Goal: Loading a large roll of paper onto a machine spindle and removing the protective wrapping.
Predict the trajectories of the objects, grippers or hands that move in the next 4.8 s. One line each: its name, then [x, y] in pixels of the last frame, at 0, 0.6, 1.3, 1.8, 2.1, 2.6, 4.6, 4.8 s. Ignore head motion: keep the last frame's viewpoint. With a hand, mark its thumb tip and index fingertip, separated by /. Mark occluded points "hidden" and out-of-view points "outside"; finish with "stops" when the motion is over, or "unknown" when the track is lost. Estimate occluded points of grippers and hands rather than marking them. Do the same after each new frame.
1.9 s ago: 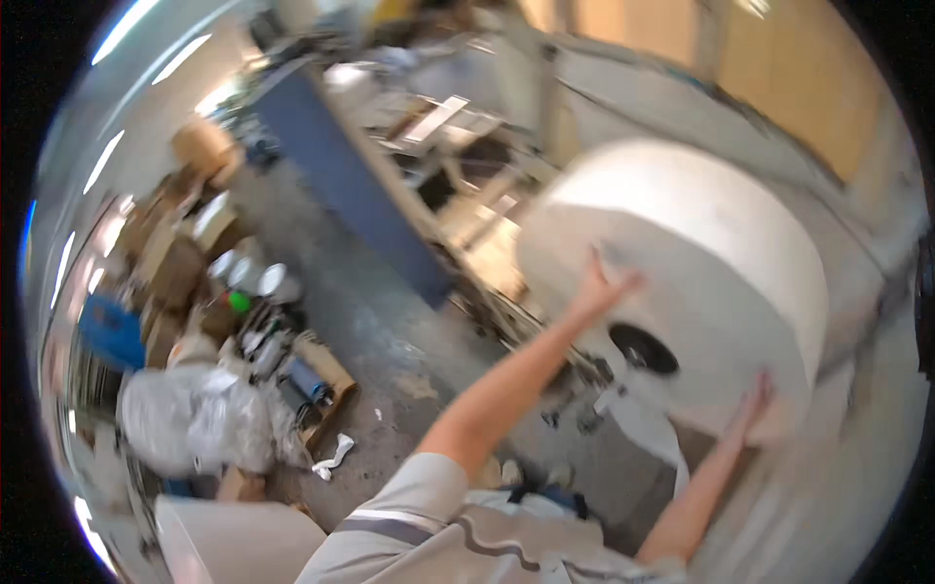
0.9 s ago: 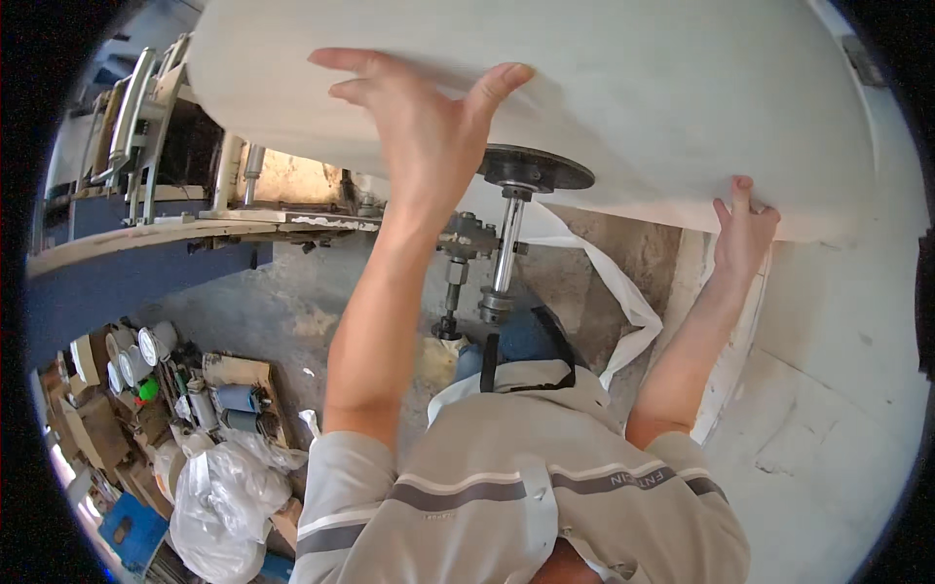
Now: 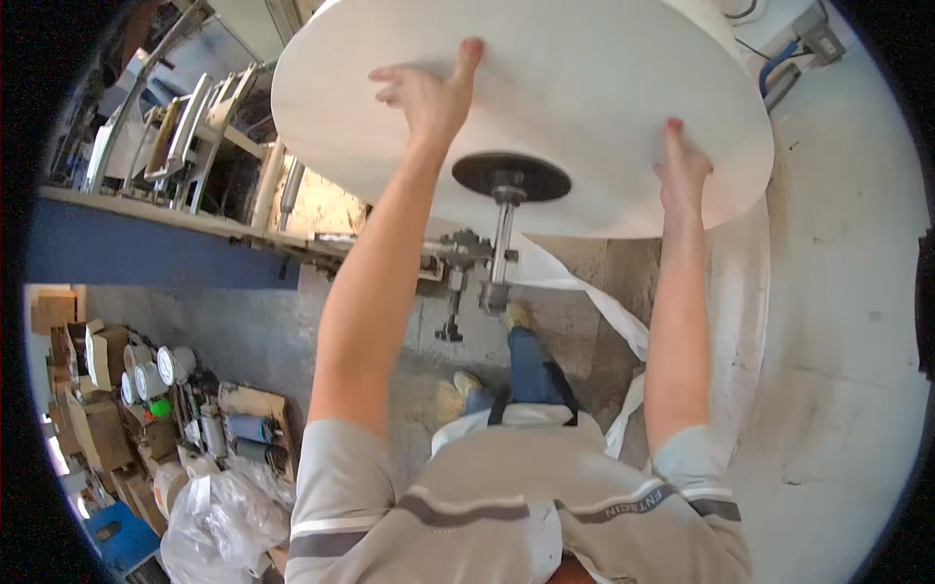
large white paper roll with black hub: [526, 114] [527, 137] [527, 137] [530, 135] [534, 137] [548, 112] [587, 116] [580, 94]
left hand: [488, 48]/[381, 71] [451, 269]/[467, 280] [419, 169]/[391, 181] [434, 57]/[399, 84] [448, 48]/[411, 74] [453, 301]/[457, 305] [732, 73]/[667, 0] [763, 139]/[757, 81]
right hand: [673, 116]/[681, 123] [607, 346]/[608, 349] [645, 211]/[648, 211] [688, 144]/[682, 159] [685, 151]/[685, 163] [664, 285]/[657, 289] [684, 391]/[684, 397] [674, 400]/[670, 404]

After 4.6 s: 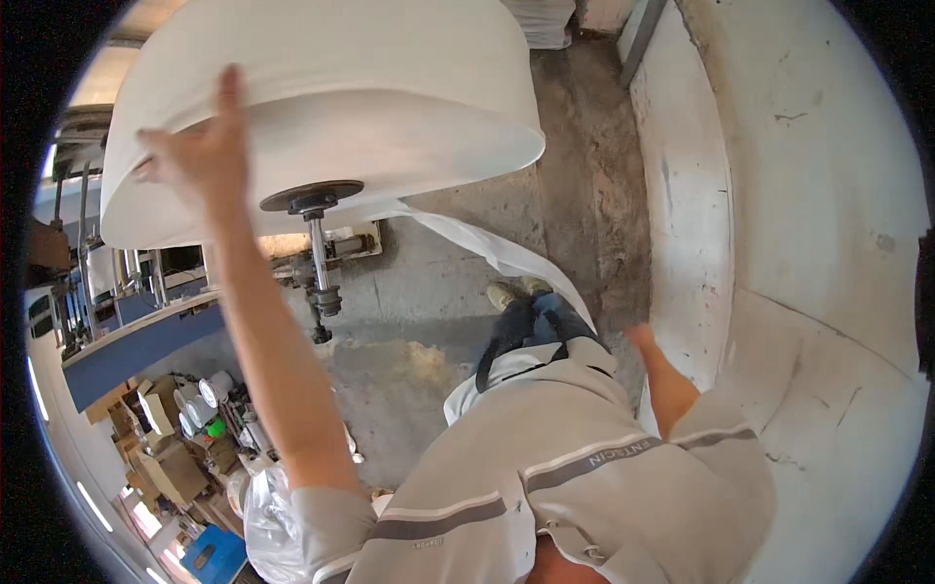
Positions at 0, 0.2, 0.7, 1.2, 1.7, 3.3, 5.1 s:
large white paper roll with black hub: [329, 117] [297, 114] [280, 122] [302, 107] [294, 95] [317, 84] [328, 92]
long white outer wrapping sheet: [497, 251] [497, 251] [497, 251] [497, 251] [497, 251] [201, 123] [175, 19]
left hand: [244, 75]/[145, 140] [367, 70]/[222, 89] [376, 76]/[247, 141] [451, 79]/[335, 124] [326, 40]/[239, 129] unknown
right hand: [629, 324]/[634, 328] [616, 336]/[614, 340] [604, 213]/[606, 216] [586, 23]/[582, 19] unknown

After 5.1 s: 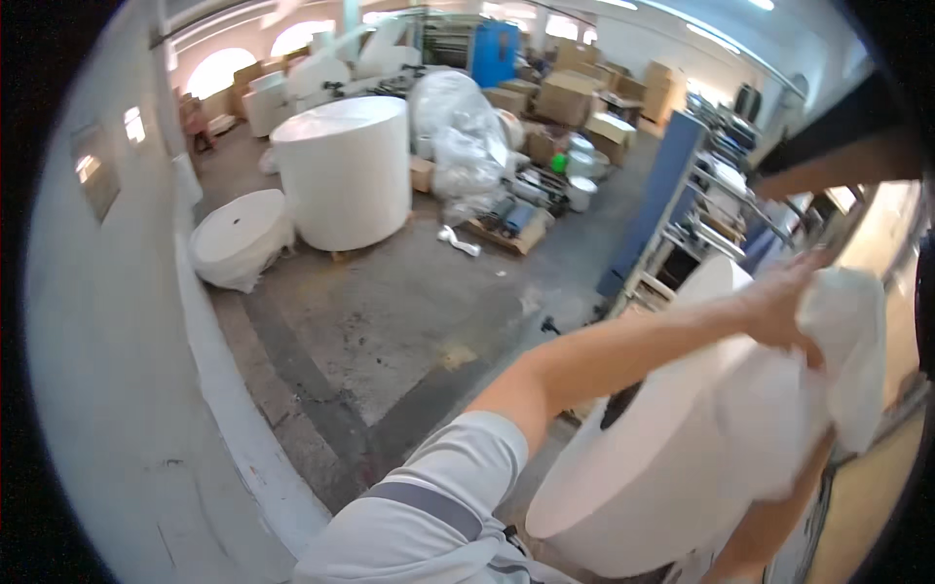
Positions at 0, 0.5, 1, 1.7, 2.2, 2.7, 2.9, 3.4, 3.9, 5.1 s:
long white outer wrapping sheet: [804, 372] [800, 443] [772, 408] [737, 325] [765, 329] [751, 328] [751, 332] [758, 357] [788, 372] [774, 419]
left hand: [819, 362]/[828, 262] [732, 500]/[756, 470] [799, 396]/[818, 374] [634, 298]/[636, 303] [799, 417]/[813, 420] [753, 409]/[776, 406] [738, 421]/[758, 421] [706, 300]/[693, 310] [811, 428]/[813, 422] [850, 403]/[849, 395]

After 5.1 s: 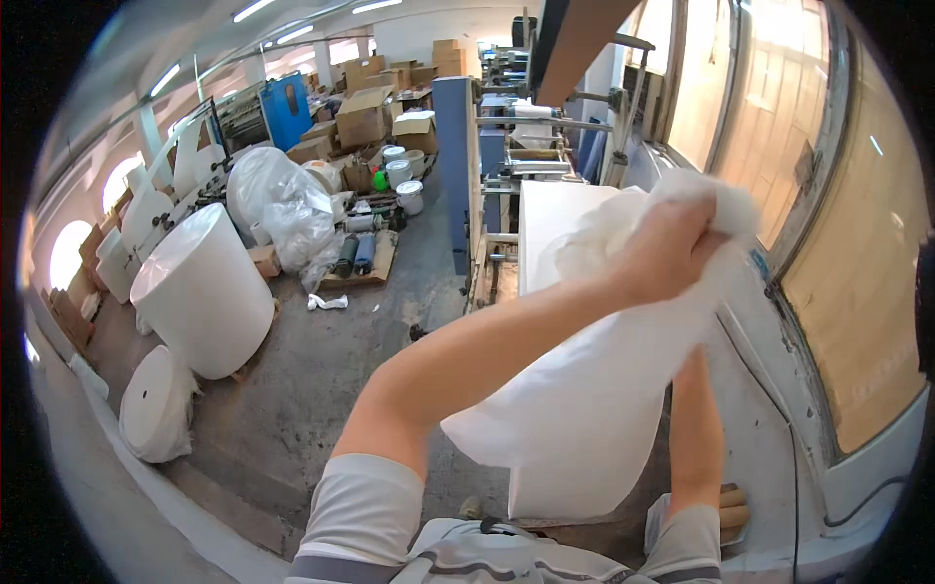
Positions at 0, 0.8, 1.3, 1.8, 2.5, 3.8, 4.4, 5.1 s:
large white paper roll with black hub: [584, 365] [584, 365] [584, 365] [584, 365] [582, 367] [551, 368] [582, 371] [582, 371]
long white outer wrapping sheet: [621, 307] [606, 240] [545, 246] [611, 326] [622, 284] [585, 289] [611, 289] [618, 336]
left hand: [700, 238]/[697, 231] [608, 246]/[612, 241] [542, 261]/[538, 231] [628, 375]/[641, 353] [603, 320]/[592, 267] [577, 279]/[537, 249] [602, 342]/[606, 334] [637, 407]/[649, 390]
right hand: [650, 279]/[649, 263] [637, 268]/[644, 218] [602, 301]/[598, 292] [652, 340]/[650, 328] [650, 309]/[649, 289] [604, 329]/[600, 315] [644, 291]/[654, 270] [658, 332]/[651, 325]

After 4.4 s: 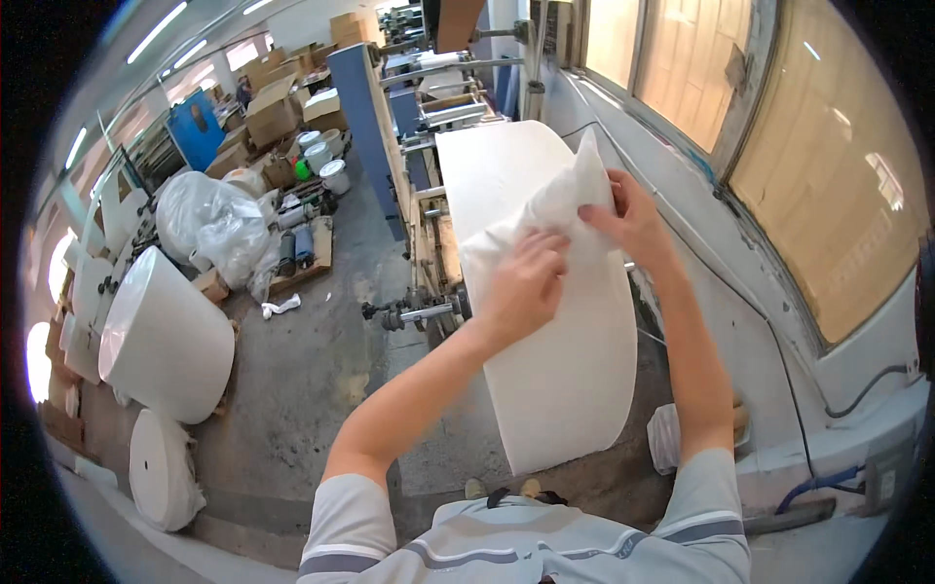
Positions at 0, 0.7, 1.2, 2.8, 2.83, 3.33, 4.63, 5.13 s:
long white outer wrapping sheet: [552, 216] [570, 266] [527, 218] [565, 288] [563, 284] [578, 275] [536, 241] [536, 249]
left hand: [554, 276]/[557, 266] [608, 339]/[616, 319] [542, 248]/[526, 215] [557, 308]/[534, 300] [565, 309]/[528, 288] [585, 345]/[592, 336] [546, 291]/[556, 275] [549, 299]/[559, 285]
right hand: [590, 212]/[597, 188] [614, 254]/[605, 248] [576, 270]/[559, 252] [616, 338]/[608, 327] [610, 347]/[601, 339] [611, 283]/[613, 269] [514, 173]/[510, 151] [577, 175]/[576, 167]

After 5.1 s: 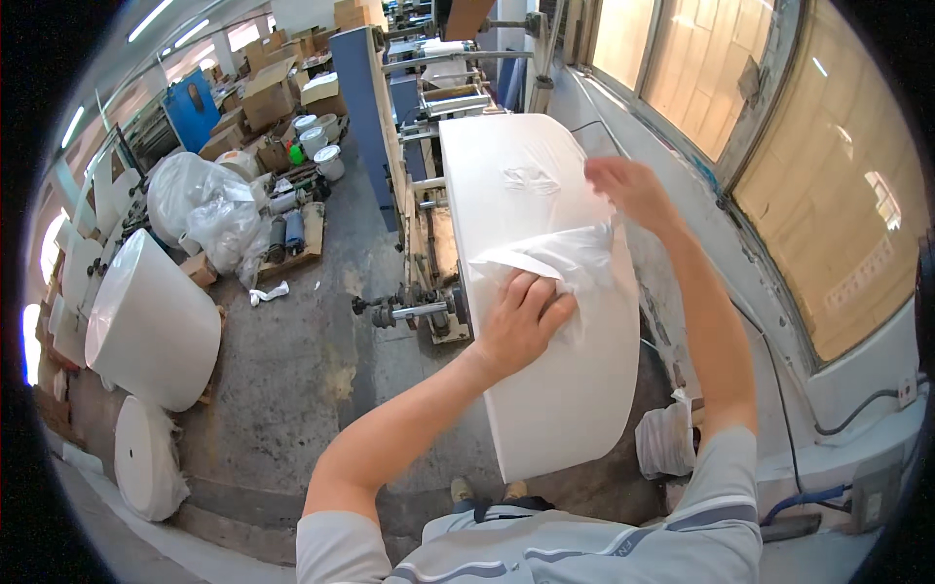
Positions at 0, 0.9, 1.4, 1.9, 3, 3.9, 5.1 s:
long white outer wrapping sheet: [548, 260] [550, 234] [554, 273] [553, 294] [547, 272] [548, 250] [549, 293]
left hand: [559, 314]/[572, 301] [543, 308]/[558, 291] [551, 318]/[527, 271] [542, 378]/[542, 363] [483, 273]/[453, 251] [552, 268]/[523, 227] [525, 296]/[523, 295]
right hand: [593, 182]/[591, 172] [595, 264]/[602, 241] [595, 324]/[576, 323] [577, 331]/[573, 311] [608, 298]/[596, 277] [584, 327]/[575, 311] [579, 363]/[564, 356]

